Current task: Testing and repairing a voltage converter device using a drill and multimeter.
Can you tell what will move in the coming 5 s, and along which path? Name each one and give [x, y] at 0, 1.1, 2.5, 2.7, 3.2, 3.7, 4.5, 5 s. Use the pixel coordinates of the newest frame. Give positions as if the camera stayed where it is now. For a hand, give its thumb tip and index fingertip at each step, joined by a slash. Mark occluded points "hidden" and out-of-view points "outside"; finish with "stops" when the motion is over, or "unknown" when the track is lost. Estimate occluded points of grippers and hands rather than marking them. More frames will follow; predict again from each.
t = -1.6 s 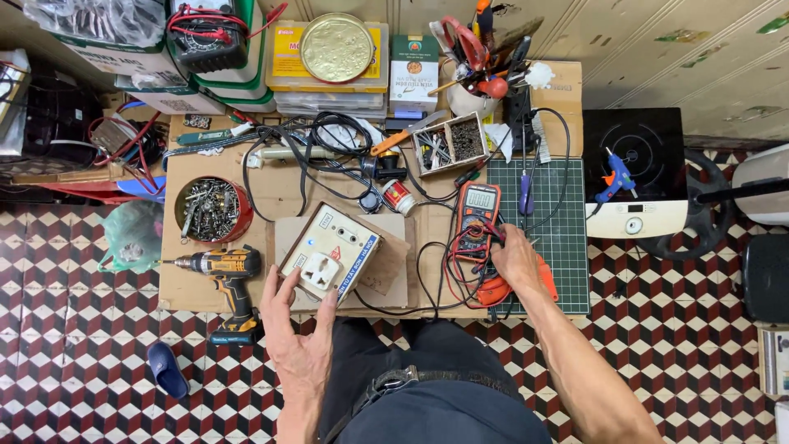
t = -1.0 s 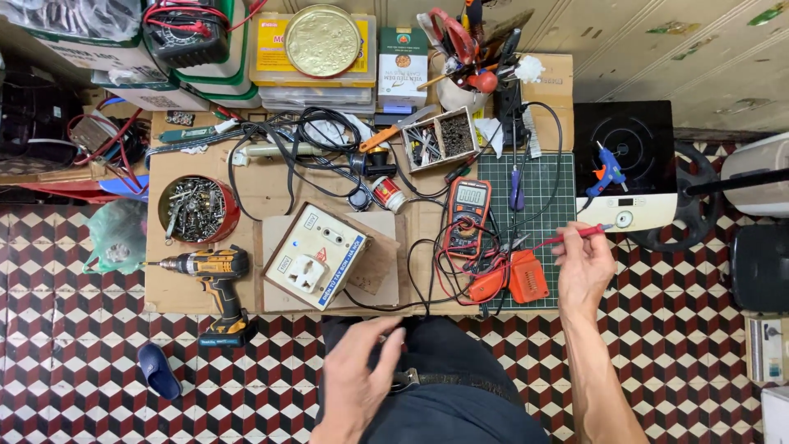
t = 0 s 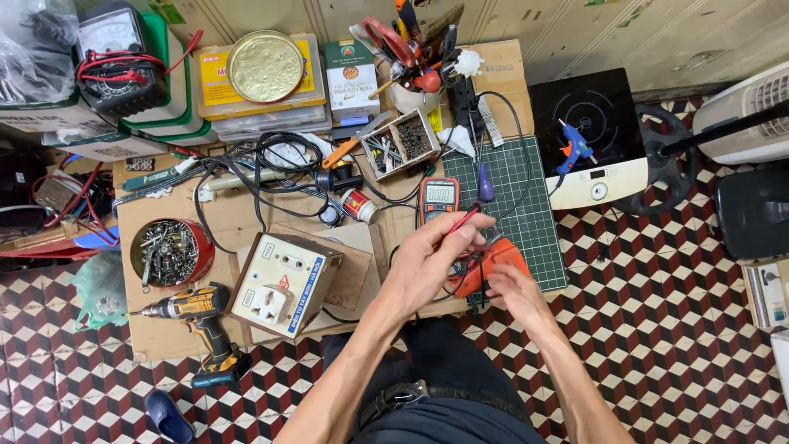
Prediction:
red multimeter test probe with lead: [461, 223] [475, 218] [299, 430] outside [352, 417] [361, 397] [369, 361] [472, 399]
black multimeter test probe with lead: hidden hidden [324, 352] [323, 333] [346, 358] [361, 352] hidden hidden
small red-handled cutting pliers: [485, 247] [485, 247] [569, 227] [517, 223] stops
left hand: [468, 234]/[488, 229] [483, 228]/[493, 230] [322, 425]/[327, 433] [311, 431]/outside [364, 402]/[361, 424] [378, 377]/[372, 401] [380, 357]/[380, 379] [485, 403]/[452, 402]
right hand: [494, 280]/[488, 272] [576, 135]/[558, 164] [583, 238]/[583, 234] [532, 239]/[532, 234] [458, 219]/[464, 228] [452, 220]/[449, 228] [483, 224]/[469, 227] [483, 300]/[464, 317]

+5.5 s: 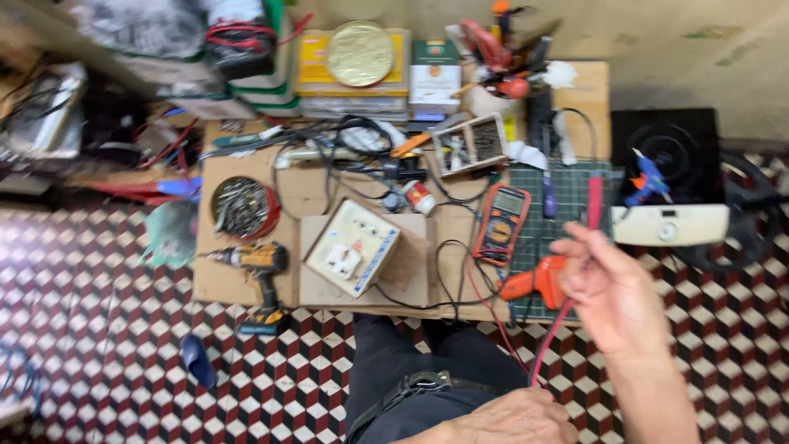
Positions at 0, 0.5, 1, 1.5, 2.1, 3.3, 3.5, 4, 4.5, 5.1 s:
red multimeter test probe with lead: [593, 212] [402, 317] [324, 386] [357, 327] [321, 344] [329, 330] [330, 322] [318, 328] stops
black multimeter test probe with lead: hidden [376, 325] [321, 361] [264, 340] [270, 312] [274, 299] [278, 291] [272, 299] stops
left hand: [539, 443]/[543, 435] [395, 366]/[386, 325] [325, 377]/[302, 359] [273, 354]/[257, 331] [261, 317]/[256, 299] [278, 301]/[266, 285] [278, 297]/[271, 282] [275, 301]/[262, 286] stops
right hand: [596, 235]/[569, 230] [454, 348]/[442, 300] [384, 370]/[354, 337] [359, 360]/[359, 332] [318, 345]/[325, 330] [324, 333]/[331, 317] [325, 328]/[334, 312] [316, 331]/[324, 317] [310, 333]/[315, 318] [309, 333]/[314, 318]

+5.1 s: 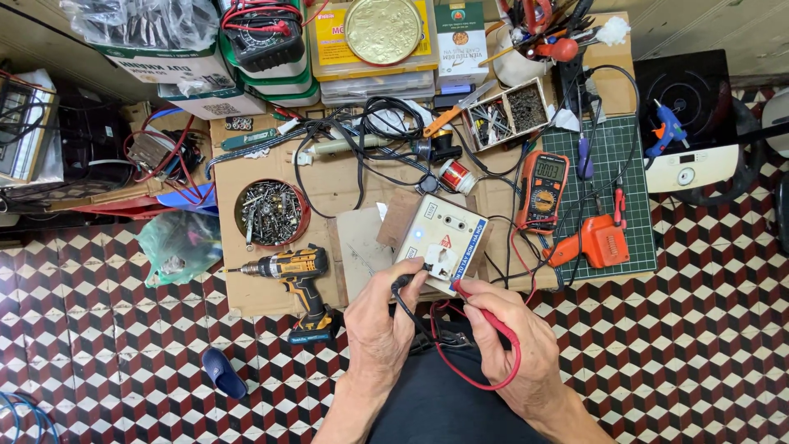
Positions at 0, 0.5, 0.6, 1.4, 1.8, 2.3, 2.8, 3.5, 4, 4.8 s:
red multimeter test probe with lead: [476, 303] [469, 302] [464, 297] [454, 309] [454, 308] [455, 308] [462, 305] [511, 244] [489, 234] [491, 235]
black multimeter test probe with lead: [407, 279] [407, 279] [409, 277] [407, 276] [407, 275] [405, 275] [412, 275] [402, 272] [409, 227] [425, 221]
left hand: [424, 280]/[411, 264] [423, 278]/[413, 265] [423, 278]/[412, 265] [421, 277]/[411, 264] [420, 277]/[410, 263] [420, 275]/[410, 262] [424, 275]/[414, 261] [419, 271]/[408, 255] [422, 229]/[417, 213] [442, 222]/[435, 211]
right hand: [468, 310]/[477, 294] [457, 306]/[466, 287] [452, 307]/[462, 286] [447, 317]/[450, 294] [446, 315]/[450, 294] [447, 314]/[451, 292] [451, 311]/[456, 291] [515, 249]/[514, 235] [486, 238]/[488, 223] [486, 238]/[486, 225]

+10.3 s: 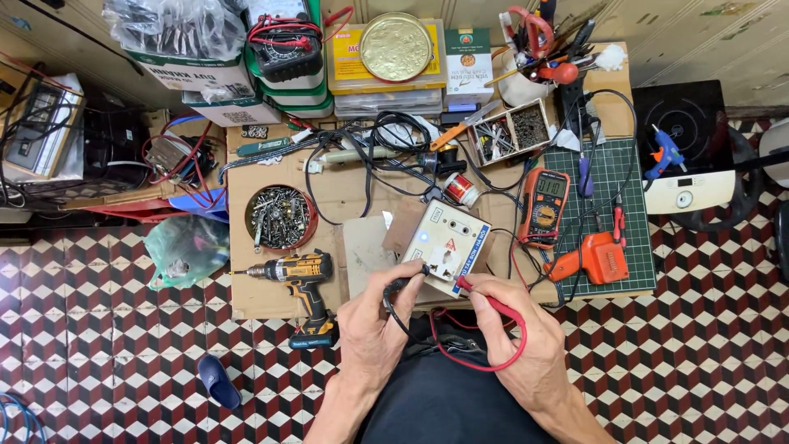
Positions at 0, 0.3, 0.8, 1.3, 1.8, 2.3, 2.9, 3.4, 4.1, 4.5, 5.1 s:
red multimeter test probe with lead: [481, 295] [472, 296] [468, 299] [465, 303] [470, 300] [470, 305] [460, 299] [456, 302] [583, 309] [589, 250] [565, 188]
black multimeter test probe with lead: [402, 282] [406, 278] [414, 273] [413, 279] [418, 283] [423, 289] [406, 285] [404, 281] [559, 316] [582, 259] [545, 197]
left hand: [419, 285]/[411, 266] [421, 280]/[415, 264] [432, 275]/[428, 258] [430, 276]/[427, 258] [428, 275]/[422, 257] [425, 277]/[417, 260] [423, 279]/[417, 259] [422, 278]/[417, 259] [549, 329]/[566, 281] [602, 277]/[617, 246] [563, 253]/[557, 224]
right hand: [476, 300]/[476, 284] [465, 302]/[467, 283] [461, 306]/[464, 287] [456, 310]/[460, 291] [458, 304]/[459, 288] [456, 306]/[457, 290] [452, 305]/[456, 287] [449, 312]/[456, 293] [603, 322]/[589, 287] [647, 312]/[613, 284] [584, 193]/[572, 207]

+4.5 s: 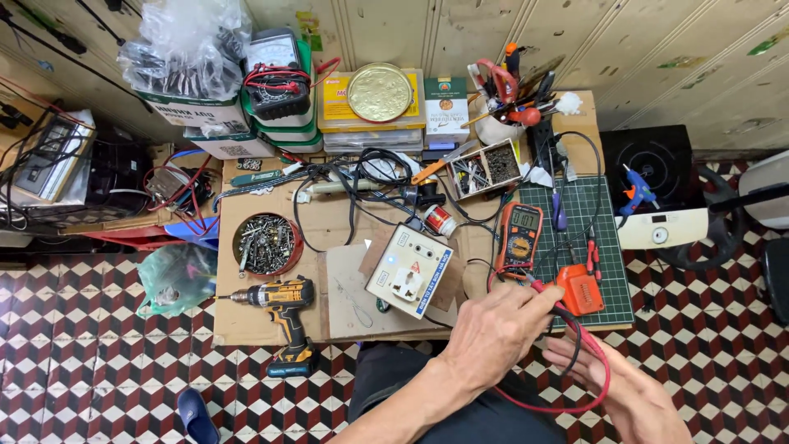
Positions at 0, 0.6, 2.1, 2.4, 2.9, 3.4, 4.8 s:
red multimeter test probe with lead: [545, 294] [521, 233] [494, 215] stops
black multimeter test probe with lead: [542, 302] [509, 240] [483, 214] stops
left hand: [548, 322]/[559, 292] [517, 297]/[511, 269] [384, 324]/[366, 293] [378, 318]/[368, 290] [369, 315]/[370, 292] [452, 332]/[447, 324] [534, 254]/[519, 242]
right hand: [600, 356]/[573, 327] [543, 238]/[534, 251] [492, 288]/[486, 273] [492, 294]/[485, 277] [492, 296]/[484, 283] [489, 336]/[481, 326] [553, 132]/[553, 128]

